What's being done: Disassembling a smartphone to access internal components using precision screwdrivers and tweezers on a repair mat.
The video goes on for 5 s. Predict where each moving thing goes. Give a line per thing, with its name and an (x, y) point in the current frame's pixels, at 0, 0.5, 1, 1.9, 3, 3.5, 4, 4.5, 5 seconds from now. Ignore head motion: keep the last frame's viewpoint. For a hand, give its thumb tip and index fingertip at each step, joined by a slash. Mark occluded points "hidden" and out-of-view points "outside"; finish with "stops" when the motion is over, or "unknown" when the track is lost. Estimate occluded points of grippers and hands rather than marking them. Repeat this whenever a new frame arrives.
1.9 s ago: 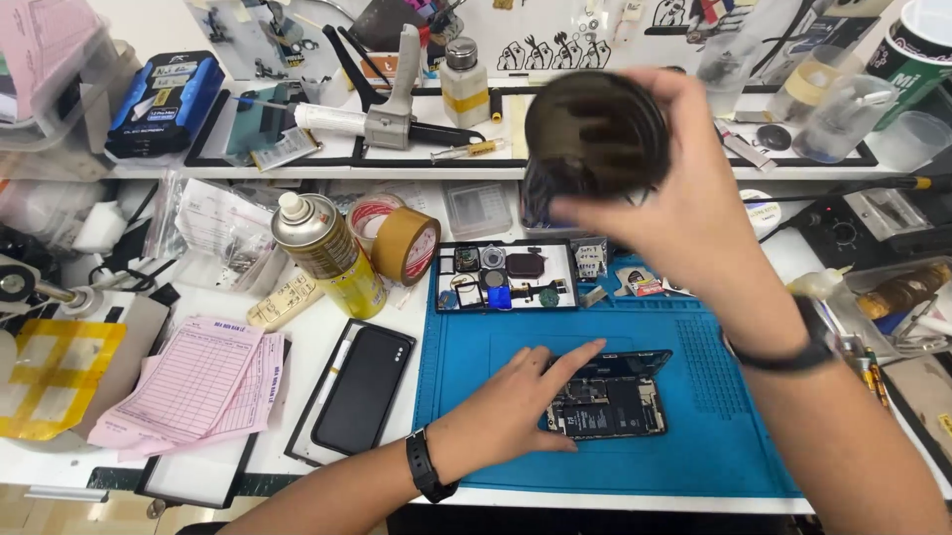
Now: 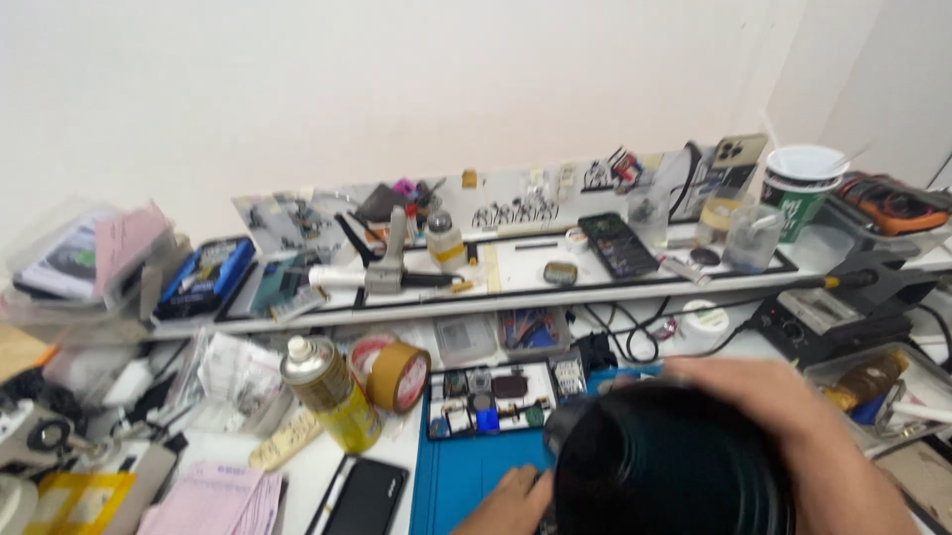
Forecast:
black tumbler cup: (669, 468) (519, 238) hidden hidden hidden hidden hidden hidden hidden
phone screen panel: hidden (595, 470) (590, 455) (576, 464) (559, 468) stops
left hand: outside/(559, 485) outside/(571, 449) outside/(564, 441) outside/(555, 450) outside/(542, 453) (533, 533)/(541, 453) (534, 534)/(542, 455) outside/(542, 456) outside/(544, 454)
right hand: (714, 529)/(674, 362) (508, 250)/(529, 210) (698, 336)/(696, 331) (569, 511)/(563, 506) (570, 510)/(553, 518) (555, 516)/(550, 528) (559, 519)/(550, 525) (565, 512)/(563, 517) (585, 516)/(578, 508)

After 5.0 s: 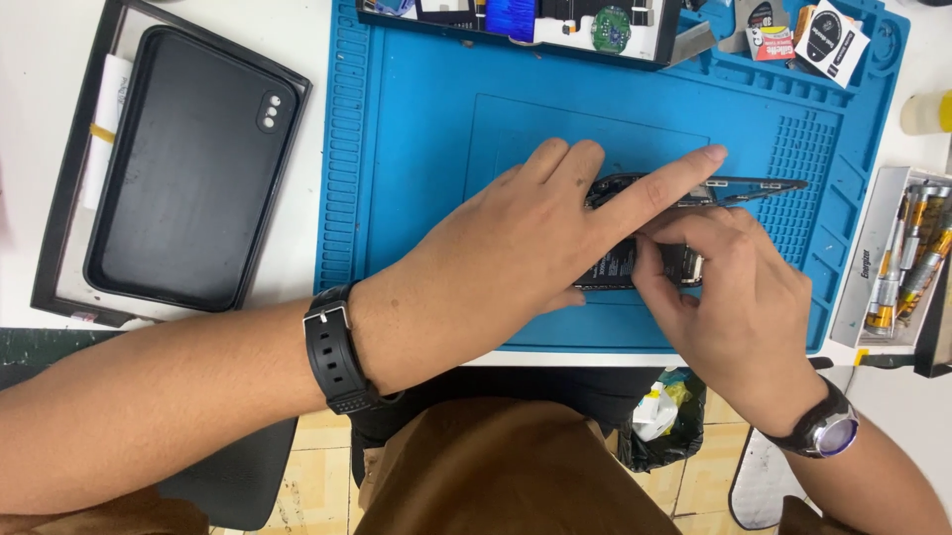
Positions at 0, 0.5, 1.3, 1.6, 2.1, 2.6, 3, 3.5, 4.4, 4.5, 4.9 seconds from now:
phone screen panel: (711, 190) (729, 194) (752, 185) (748, 186) (760, 192) (766, 195) (771, 199) (746, 187) (739, 189) (737, 187) (722, 185)
small metal bracket strip: hidden (707, 269) (814, 128) (825, 133) (818, 134) stops
left hand: (579, 285)/(707, 160) (591, 300)/(731, 160) (613, 304)/(747, 154) (612, 307)/(743, 157) (619, 310)/(755, 160) (625, 314)/(759, 162) (629, 318)/(772, 168) (603, 291)/(749, 158) (594, 297)/(738, 159) (600, 299)/(737, 157) (587, 265)/(728, 154)
right hand: (656, 240)/(659, 232) (735, 287)/(734, 267) (886, 136)/(883, 143) (902, 138)/(906, 144) (810, 112)/(835, 98) (851, 80)/(863, 79) (828, 73)/(820, 58) (679, 274)/(689, 267) (696, 247)/(715, 247) (686, 234)/(699, 239) (668, 215)/(702, 269)

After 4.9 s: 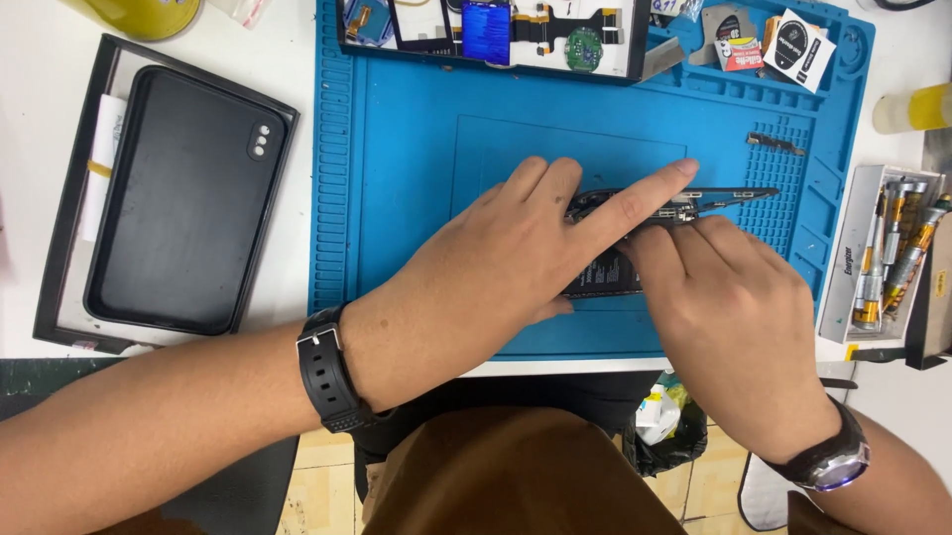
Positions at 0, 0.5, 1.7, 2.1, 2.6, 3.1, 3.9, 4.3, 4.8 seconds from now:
phone screen panel: (681, 201) (675, 201) (678, 197) (675, 200) (674, 200) (677, 198) (689, 200) (698, 205) (704, 209)
left hand: (561, 280)/(681, 172) (568, 275)/(679, 173) (570, 297)/(670, 170) (566, 295)/(671, 174) (551, 258)/(671, 174) (562, 285)/(672, 171) (575, 309)/(685, 176) (585, 310)/(695, 183) (589, 311)/(704, 188)
right hand: (636, 229)/(670, 281) (675, 235)/(656, 299) (677, 220)/(654, 253) (688, 224)/(646, 219) (682, 217)/(645, 214) (680, 222)/(643, 211) (670, 241)/(671, 277) (618, 265)/(630, 261) (619, 249)/(610, 248)

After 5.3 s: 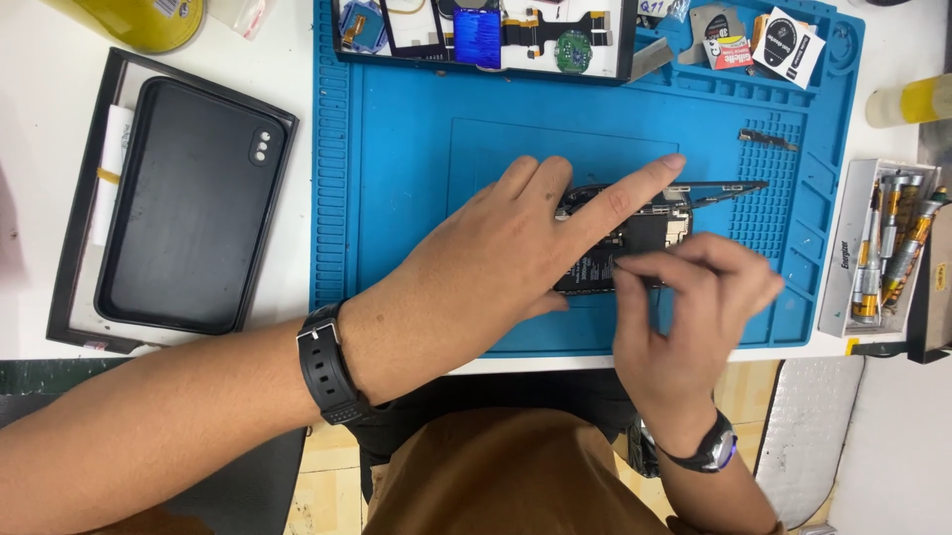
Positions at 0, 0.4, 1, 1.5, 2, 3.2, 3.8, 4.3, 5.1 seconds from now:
phone screen panel: (672, 192) (650, 185) (579, 211) (486, 245) (349, 294) (193, 158) (193, 158) (199, 169) (496, 396)
left hand: (569, 311)/(666, 173) (579, 317)/(693, 156) (616, 378)/(691, 209) outside/(515, 366) outside (579, 445)/(583, 431) (288, 319)/(138, 290) (228, 236)/(78, 154) (502, 527)/outside
right hand: (627, 262)/(633, 257) (725, 211)/(725, 168) unknown

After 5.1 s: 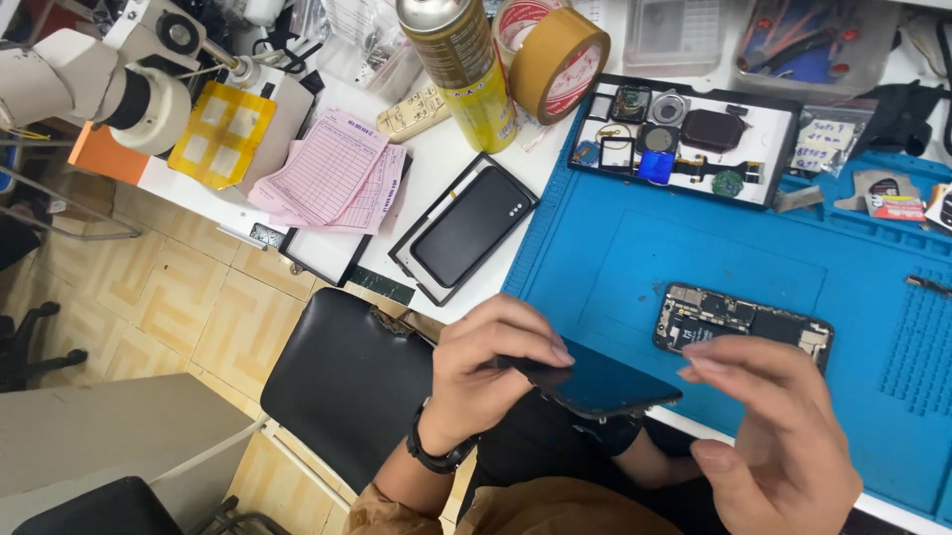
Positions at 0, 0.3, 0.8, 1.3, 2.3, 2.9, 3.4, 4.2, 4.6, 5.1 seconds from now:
opened phone body with battery: (741, 324) (741, 324) (741, 324) (741, 324) (741, 324) (741, 324) (741, 324) (741, 324) (756, 336) (654, 297)
phone screen panel: (592, 382) (613, 425) (607, 430) (620, 430) (620, 432) (635, 424) (639, 420) (752, 509) (816, 512) (786, 443)
left hand: (563, 361)/(563, 358) (591, 409)/(592, 403) (599, 414)/(593, 410) (605, 416)/(599, 408) (629, 474)/(604, 430) (632, 461)/(610, 422) (648, 460)/(622, 411) (719, 457)/(704, 363) (763, 395)/(830, 300) (663, 342)/(708, 249)
right hand: (705, 429)/(700, 359) (667, 467)/(657, 433) (659, 478)/(651, 442) (671, 450)/(669, 427) (694, 413)/(694, 401) (760, 390)/(708, 377) (738, 458)/(713, 420) outside/(815, 518) outside/(871, 525) (875, 489)/(851, 451)

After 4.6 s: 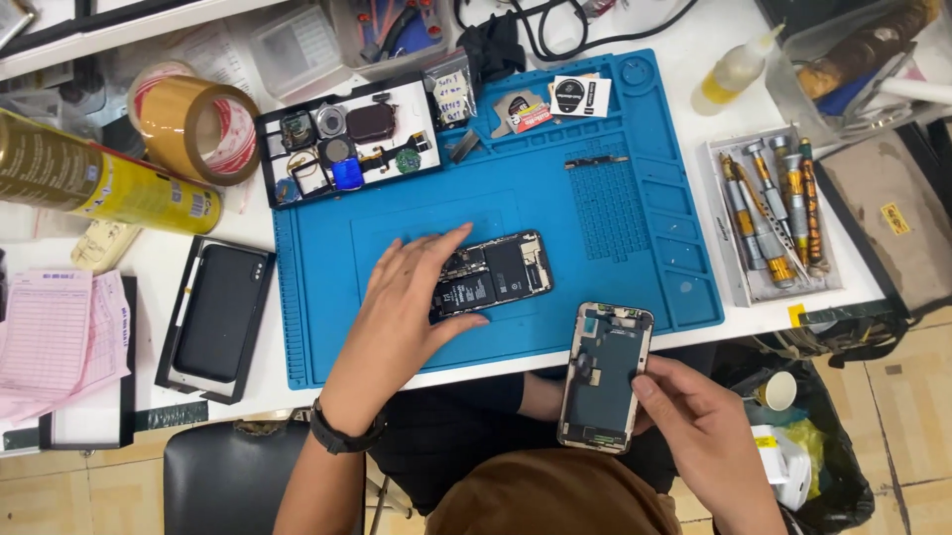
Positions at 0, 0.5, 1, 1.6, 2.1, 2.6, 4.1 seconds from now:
opened phone body with battery: (483, 273) (401, 285) (377, 295) stops
phone screen panel: (605, 376) (559, 338) (536, 316) stops
orange and silver precision screwdriver: hidden hidden hidden hidden (834, 184) (799, 273) (720, 403)
left hand: (485, 324)/(469, 230) (401, 326)/(375, 235) (395, 342)/(377, 272) (552, 398)/(544, 354) (547, 390)/(538, 355) (545, 375)/(538, 346) (607, 434)/(601, 406)
right hand: (640, 383)/(625, 366) (598, 343)/(585, 321) (570, 311)/(568, 281) (914, 273)/(924, 259) (820, 196)/(826, 193) (762, 280)/(794, 270) (723, 411)/(747, 388)

